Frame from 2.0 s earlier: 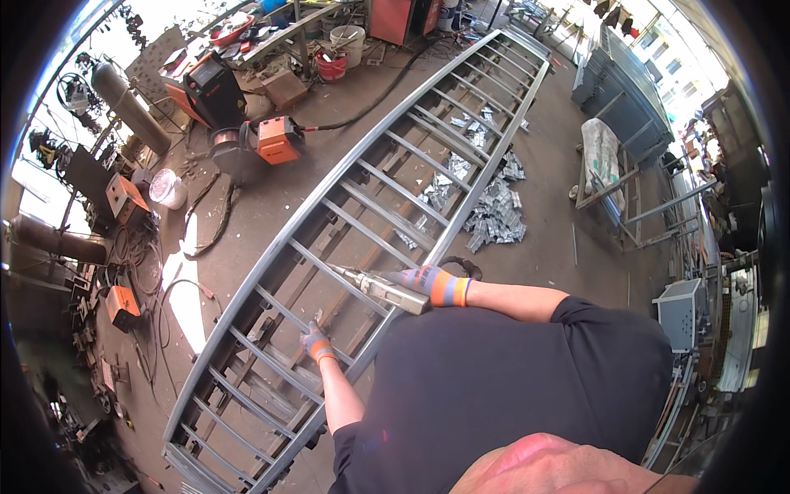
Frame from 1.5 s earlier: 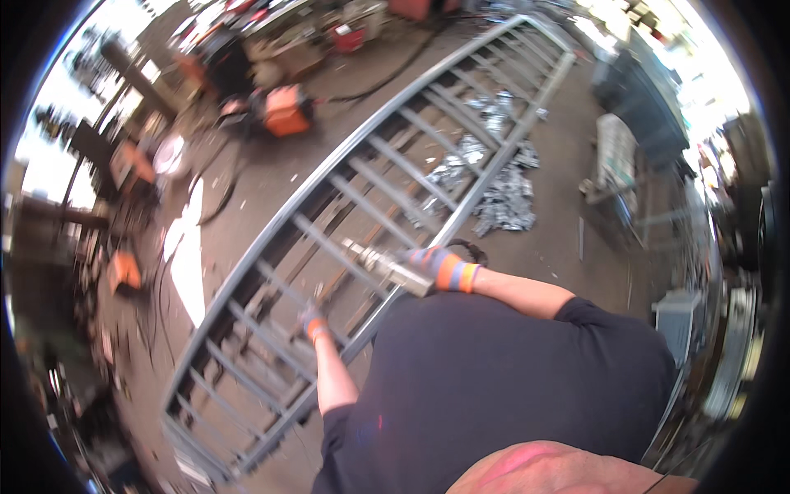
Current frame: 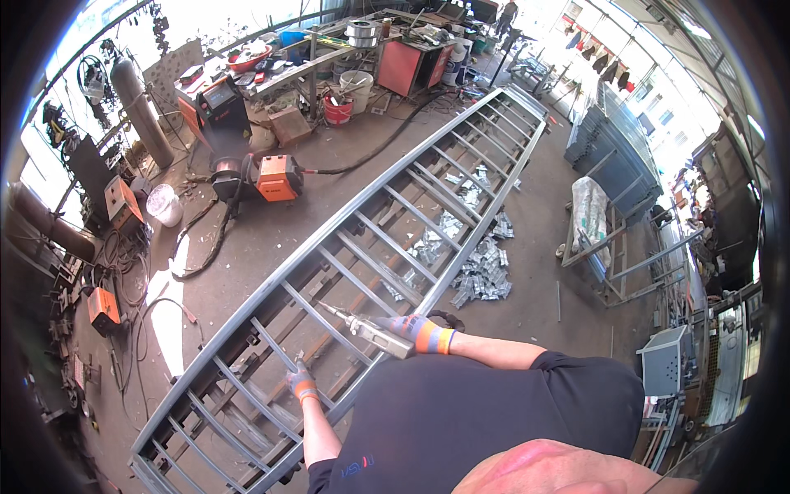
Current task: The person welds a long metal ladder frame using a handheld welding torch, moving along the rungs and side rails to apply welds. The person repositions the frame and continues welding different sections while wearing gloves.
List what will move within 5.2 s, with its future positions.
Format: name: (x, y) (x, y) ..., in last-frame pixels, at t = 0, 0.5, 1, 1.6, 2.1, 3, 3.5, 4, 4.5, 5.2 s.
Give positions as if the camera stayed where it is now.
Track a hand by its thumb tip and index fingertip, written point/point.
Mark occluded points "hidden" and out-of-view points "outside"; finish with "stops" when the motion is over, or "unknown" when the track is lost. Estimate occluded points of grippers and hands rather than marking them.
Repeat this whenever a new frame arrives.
silver handheld welding torch: (378, 335) (376, 335) (380, 338) (392, 327) (407, 320) (386, 336) (380, 337) stops
left hand: (298, 360)/(296, 368) (296, 361)/(296, 369) (294, 358)/(291, 372) (299, 360)/(294, 361) (301, 357)/(295, 369) (306, 369)/(307, 382) stops
right hand: (394, 352)/(372, 316) (395, 354)/(373, 319) (396, 353)/(374, 323) (414, 347)/(403, 325) (411, 339)/(400, 312) (402, 351)/(384, 320) (396, 352)/(373, 321) stops

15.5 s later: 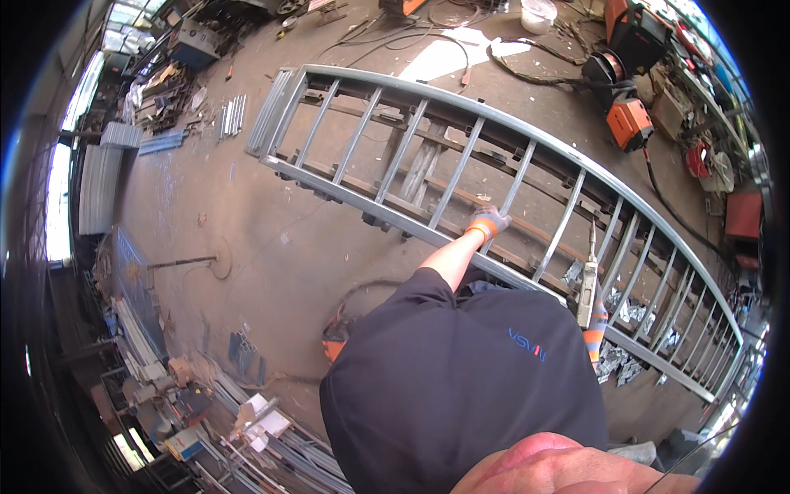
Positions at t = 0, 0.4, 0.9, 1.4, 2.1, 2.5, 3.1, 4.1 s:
silver handheld welding torch: (588, 287) (598, 276) (621, 269) (621, 257) (629, 262) (625, 260) (627, 264) (606, 270)
left hand: (507, 218)/(494, 215) (510, 218)/(498, 213) (504, 220)/(490, 216) (482, 217)/(467, 207) (477, 213)/(466, 211) (477, 213)/(463, 211) (474, 225)/(473, 215) (496, 219)/(479, 207)
right hand: (571, 303)/(585, 293) (584, 292)/(598, 280) (600, 302)/(614, 292) (604, 276)/(625, 264) (613, 282)/(635, 269) (610, 281)/(624, 270) (610, 288)/(613, 285) (600, 288)/(610, 270)

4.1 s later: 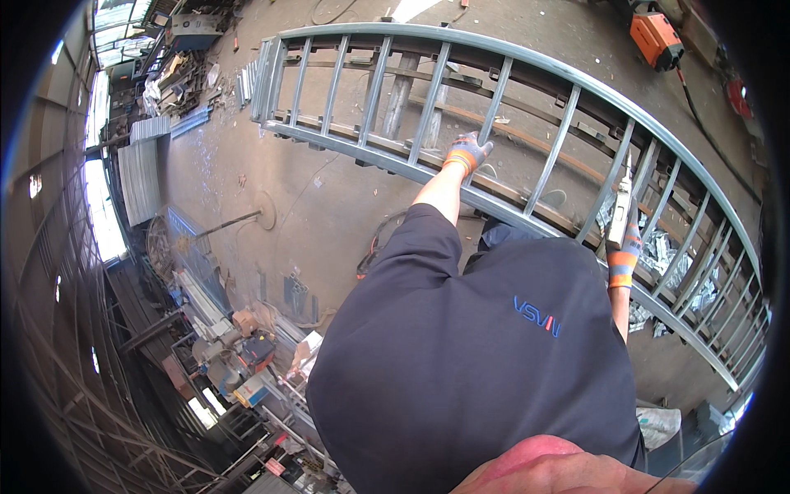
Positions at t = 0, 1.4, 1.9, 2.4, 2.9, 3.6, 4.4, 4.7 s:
silver handheld welding torch: (621, 206) (618, 209) (619, 205) (607, 205) (646, 338) (616, 408) (649, 387) (655, 378)
left hand: (491, 146)/(474, 134) (490, 146)/(475, 135) (492, 147)/(476, 138) (476, 143)/(460, 135) (556, 151)/(560, 121) (654, 209)/(638, 198) (645, 194)/(631, 187) (646, 197)/(634, 190)
right hand: (614, 228)/(627, 207) (612, 229)/(625, 207) (609, 233)/(617, 218) (596, 228)/(624, 203) (621, 325)/(644, 324) (602, 390)/(621, 397) (634, 379)/(656, 381) (639, 371)/(664, 370)

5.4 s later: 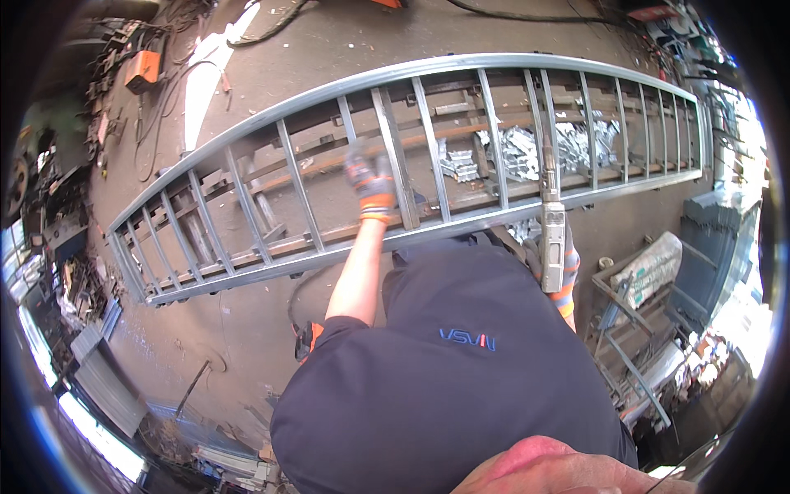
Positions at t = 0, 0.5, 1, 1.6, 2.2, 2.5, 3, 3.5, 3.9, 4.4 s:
silver handheld welding torch: (552, 237) (555, 225) (558, 212) (483, 173) (421, 205) (425, 184) (420, 179) (427, 160) (417, 156) (416, 149)
left hand: (384, 157)/(364, 144) (310, 169)/(274, 177) (325, 143)/(291, 143) (492, 213)/(494, 184) (457, 230)/(449, 201) (456, 232)/(446, 202) (453, 244)/(443, 217) (454, 229)/(443, 205) (450, 220)/(439, 199) (452, 209)/(445, 192)
right hand: (529, 246)/(552, 213) (546, 242)/(561, 201) (547, 230)/(568, 193) (549, 211)/(551, 164) (598, 118)/(604, 119) (629, 113)/(638, 116) (624, 115)/(623, 113) (622, 100)/(629, 107) (620, 97)/(629, 97) (625, 85)/(633, 88)

